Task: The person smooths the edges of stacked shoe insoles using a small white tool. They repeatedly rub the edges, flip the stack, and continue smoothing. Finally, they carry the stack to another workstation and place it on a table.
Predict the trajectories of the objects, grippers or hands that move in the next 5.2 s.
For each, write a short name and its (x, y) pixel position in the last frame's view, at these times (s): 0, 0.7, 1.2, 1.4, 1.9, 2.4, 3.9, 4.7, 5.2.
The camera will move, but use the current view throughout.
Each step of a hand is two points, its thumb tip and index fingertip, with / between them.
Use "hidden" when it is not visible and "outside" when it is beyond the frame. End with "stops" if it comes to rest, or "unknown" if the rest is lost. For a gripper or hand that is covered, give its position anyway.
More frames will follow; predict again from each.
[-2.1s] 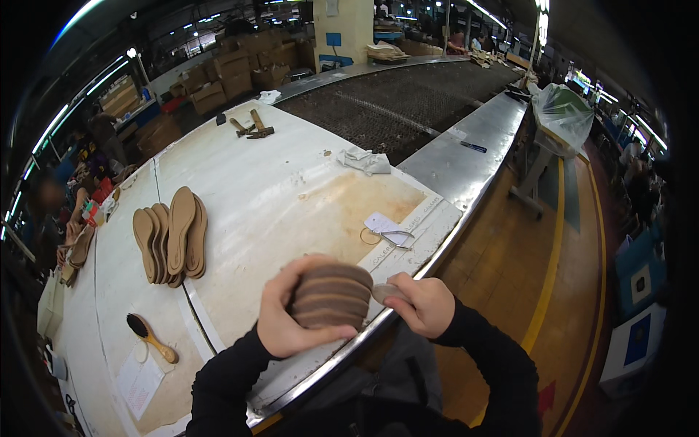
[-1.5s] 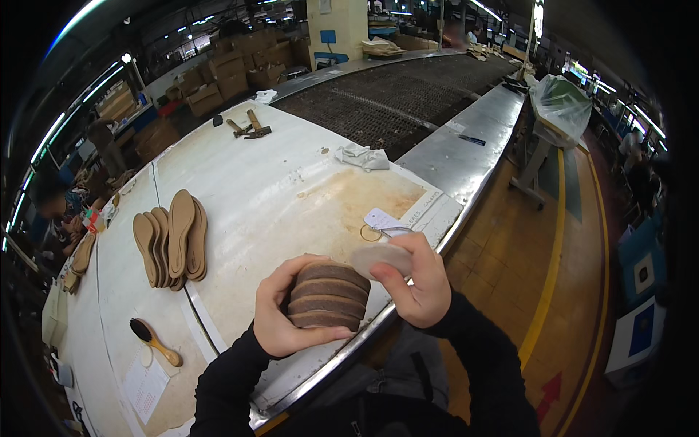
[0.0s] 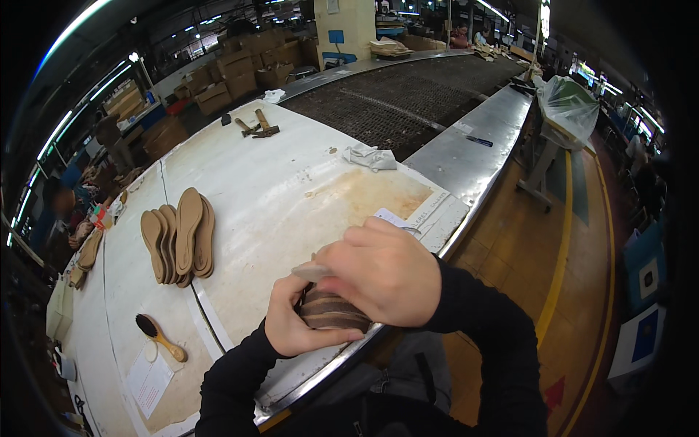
small stack of brown insoles: (330, 310) (333, 298) (325, 287) (323, 283) (313, 299) (314, 274) (298, 259) (279, 247) (298, 258)
round white smoothing tool: (313, 271) (392, 271) (387, 289) (399, 281) (315, 278) (389, 275) (348, 263) (323, 248) (400, 256)
left hand: (358, 340)/(347, 280) (355, 336)/(339, 263) (347, 324)/(321, 248) (342, 320)/(316, 245) (349, 327)/(325, 253) (334, 309)/(305, 235) (320, 291)/(290, 221) (281, 260)/(256, 207) (240, 237)/(258, 210)
right hand: (326, 286)/(331, 269) (380, 288)/(387, 266) (378, 298)/(385, 287) (393, 287)/(397, 277) (323, 297)/(321, 279) (376, 289)/(383, 274) (345, 277)/(352, 265) (323, 259)/(334, 253) (396, 263)/(393, 255)

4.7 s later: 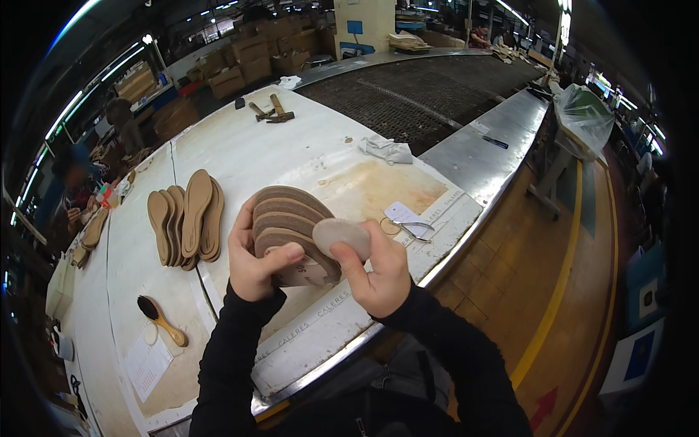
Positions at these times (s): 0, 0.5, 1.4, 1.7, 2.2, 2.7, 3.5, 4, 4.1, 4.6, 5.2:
small stack of brown insoles: (295, 234) (311, 246) (293, 273) (299, 267) (299, 271) (297, 270) (298, 270) (298, 271) (298, 270) (299, 270) (304, 264)
round white smoothing tool: (341, 238) (415, 252) (374, 257) (388, 260) (370, 285) (371, 290) (374, 276) (373, 278) (375, 269) (377, 272) (395, 249)
left hand: (296, 248)/(272, 192) (253, 222)/(272, 194) (346, 305)/(335, 240) (351, 297)/(332, 254) (351, 300)/(332, 258) (349, 302)/(339, 256) (353, 299)/(337, 265) (352, 301)/(337, 266) (353, 299)/(338, 264) (352, 301)/(339, 264) (351, 289)/(346, 242)
right hand: (340, 249)/(351, 244) (410, 258)/(407, 250) (363, 276)/(372, 243) (387, 267)/(385, 255) (371, 292)/(376, 287) (371, 294)/(379, 291) (374, 283)/(379, 279) (376, 283)/(381, 281) (378, 276)/(383, 274) (378, 277)/(384, 274) (394, 254)/(402, 255)

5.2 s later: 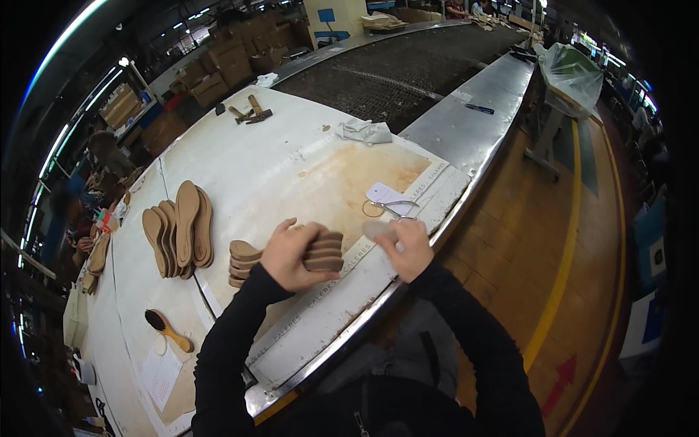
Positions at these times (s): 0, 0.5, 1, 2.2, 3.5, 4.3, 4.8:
small stack of brown insoles: (287, 258) (298, 253) (290, 249) (295, 275) (291, 252) (281, 252) (280, 254)
round white smoothing tool: (379, 232) (311, 194) (346, 232) (276, 256) (337, 241) (319, 227) (314, 232)
left hand: (337, 277)/(326, 231) (325, 278)/(298, 204) (313, 275)/(288, 206) (325, 293)/(301, 223) (317, 277)/(292, 208) (293, 270)/(272, 203) (293, 273)/(273, 206)
right hand: (379, 238)/(388, 238) (315, 216)/(327, 197) (349, 239)/(358, 232) (297, 263)/(297, 250) (322, 256)/(325, 245) (308, 239)/(315, 233) (303, 241)/(309, 238)

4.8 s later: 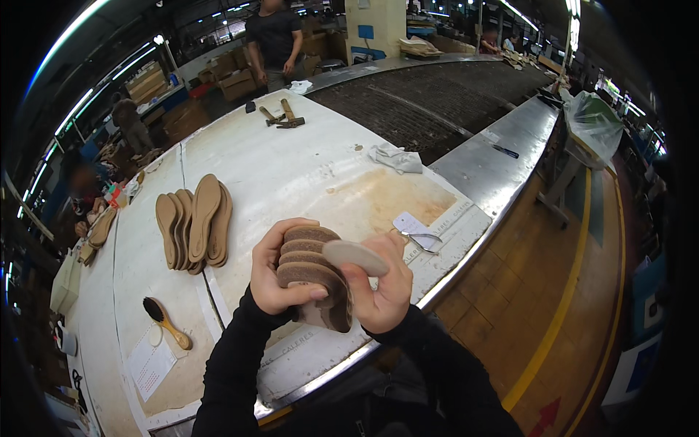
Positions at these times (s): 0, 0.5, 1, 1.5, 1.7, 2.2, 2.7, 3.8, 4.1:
small stack of brown insoles: (313, 272) (315, 275) (317, 276) (317, 280) stops
round white smoothing tool: (355, 257) (346, 240) (355, 235) (358, 245) (357, 248) (371, 258) (377, 260) (354, 255) (384, 275)
left hand: (326, 293)/(310, 222) (325, 298)/(311, 225) (325, 304)/(312, 229) (327, 309)/(317, 234) (326, 312)/(319, 238) (333, 324)/(331, 248) (328, 322)/(326, 244) unknown
right hand: (342, 264)/(349, 261) (343, 251)/(350, 249) (345, 248)/(356, 244) (348, 254)/(356, 246) (344, 260)/(355, 255) (354, 265)/(362, 262) (364, 272)/(374, 270) (346, 268)/(355, 263) (372, 279)/(380, 277)

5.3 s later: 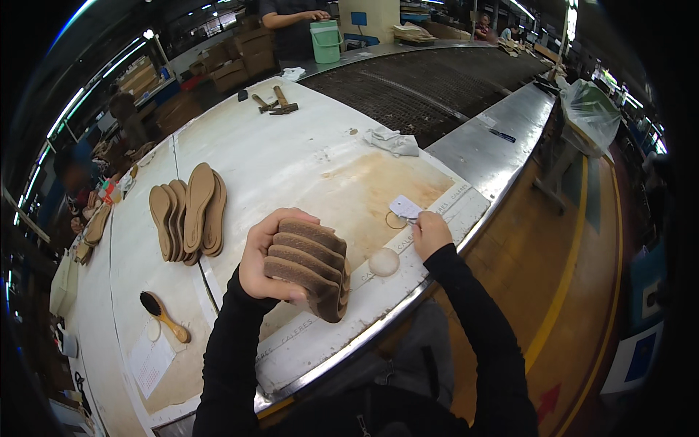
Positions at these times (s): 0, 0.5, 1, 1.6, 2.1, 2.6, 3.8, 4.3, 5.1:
small stack of brown insoles: (309, 265) (310, 274) (311, 279) (304, 265) (287, 246) (308, 260) (318, 259) (303, 245) (305, 282)
metal nippers: (411, 220) (368, 283) (367, 283) (413, 202) (409, 213) (416, 218) stops
left hand: (306, 300)/(311, 218) (309, 319)/(320, 234) (312, 328)/(326, 243) (293, 297)/(306, 216) (244, 238)/(263, 180) (253, 235)/(284, 186) (268, 236)/(293, 186) (270, 273)/(244, 192) (318, 312)/(300, 293)
right hand: (415, 225)/(420, 224) (377, 272)/(366, 285) (368, 267)/(370, 292) (407, 209)/(415, 212) (398, 238)/(404, 228) (355, 277)/(361, 266) (401, 243)/(401, 243) (403, 304)/(406, 295) (338, 300)/(338, 275)

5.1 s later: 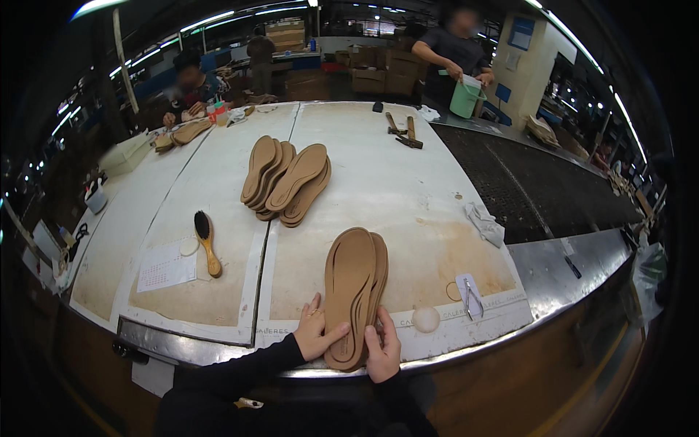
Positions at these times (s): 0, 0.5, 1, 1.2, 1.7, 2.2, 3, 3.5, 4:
small stack of brown insoles: (353, 295) (338, 242) (283, 160) (284, 160) (282, 160) (282, 160) (282, 160) (289, 161) (338, 200)
metal nippers: (471, 297) (471, 297) (471, 297) (471, 297) (471, 297) (466, 296) (437, 324) stops
white paper tag: (470, 295) (470, 295) (470, 295) (470, 295) (470, 295) (470, 295) (459, 290) (320, 190) (363, 253)
large pile of brown insoles: (284, 182) (284, 182) (284, 182) (284, 182) (284, 182) (284, 182) (284, 182) (286, 175) (322, 216)
left hand: (343, 326)/(338, 301) (317, 269)/(308, 233) (267, 168)/(261, 152) (270, 172)/(263, 153) (233, 190)/(237, 189) (234, 196)/(235, 196) (227, 213)/(234, 216) (262, 199)/(266, 201) (303, 263)/(299, 248)
right hand: (368, 327)/(379, 306) (347, 331)/(351, 316) (343, 329)/(345, 324) (343, 329)/(346, 324) (415, 340)/(419, 334) (458, 304)/(475, 302) (454, 302)/(460, 300) (325, 202)/(324, 208) (354, 263)/(350, 265)

